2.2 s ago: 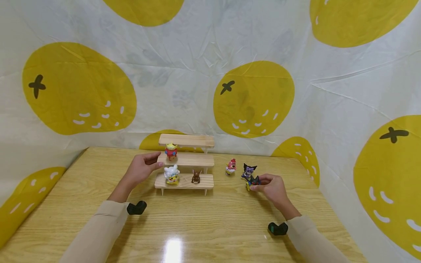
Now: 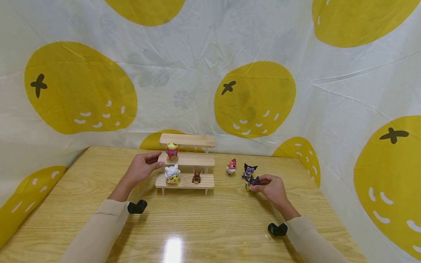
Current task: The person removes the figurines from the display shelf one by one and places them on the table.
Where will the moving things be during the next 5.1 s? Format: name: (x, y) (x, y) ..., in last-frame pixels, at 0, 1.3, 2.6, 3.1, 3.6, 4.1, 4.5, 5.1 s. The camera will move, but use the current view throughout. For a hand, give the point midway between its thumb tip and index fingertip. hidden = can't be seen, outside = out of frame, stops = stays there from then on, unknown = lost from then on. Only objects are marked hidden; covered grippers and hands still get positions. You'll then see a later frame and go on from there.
right hand: (257, 185) (260, 171) (227, 164) (214, 159) (196, 156) (183, 152) (174, 151) (172, 151)

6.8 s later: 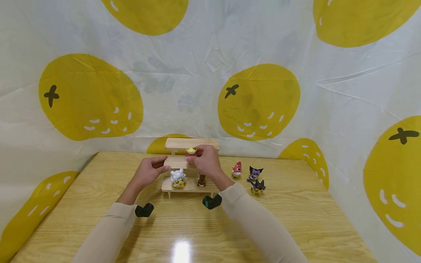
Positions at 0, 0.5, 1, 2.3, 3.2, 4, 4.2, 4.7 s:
green alien figurine in red: (191, 154) (194, 154) (198, 155) (211, 154) (222, 157) (230, 160) (231, 160) (234, 162)
right hand: (192, 154) (196, 154) (200, 154) (213, 153) (224, 157) (231, 161) (232, 161) (236, 162)

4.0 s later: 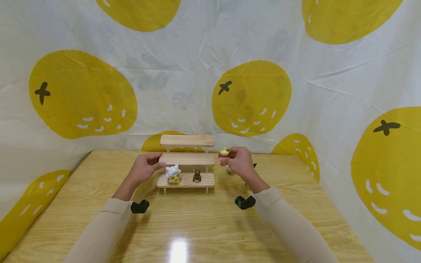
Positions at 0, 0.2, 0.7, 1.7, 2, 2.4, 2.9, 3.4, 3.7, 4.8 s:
green alien figurine in red: (224, 156) (226, 156) (228, 158) (231, 163) (231, 163) (231, 165) (232, 166) (232, 167) (232, 168) (231, 171)
right hand: (225, 156) (227, 157) (230, 157) (234, 162) (234, 163) (234, 165) (234, 166) (234, 167) stops

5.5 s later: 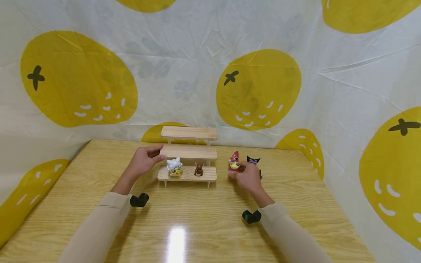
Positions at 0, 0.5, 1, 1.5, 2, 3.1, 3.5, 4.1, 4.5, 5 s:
small brown figurine: (199, 170) (199, 170) (199, 170) (199, 170) (199, 170) (200, 171) (207, 172) (216, 175) (223, 177) (230, 179)
right hand: (237, 168) (237, 169) (241, 165) (230, 166) (216, 170) (202, 168) (209, 169) (219, 172) (225, 175) (232, 177)

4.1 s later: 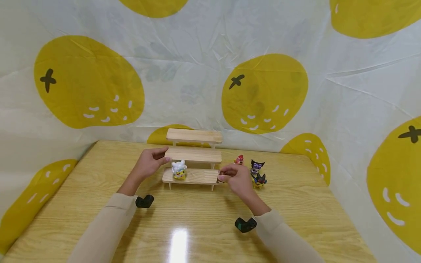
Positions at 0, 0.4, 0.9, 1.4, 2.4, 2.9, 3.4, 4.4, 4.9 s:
small brown figurine: (220, 178) (227, 180) (234, 182) (237, 185) (245, 189) (250, 191) (254, 194) (258, 196) (259, 197)
right hand: (223, 175) (230, 178) (237, 180) (241, 182) (249, 187) (253, 188) (257, 191) (261, 195) (263, 196)

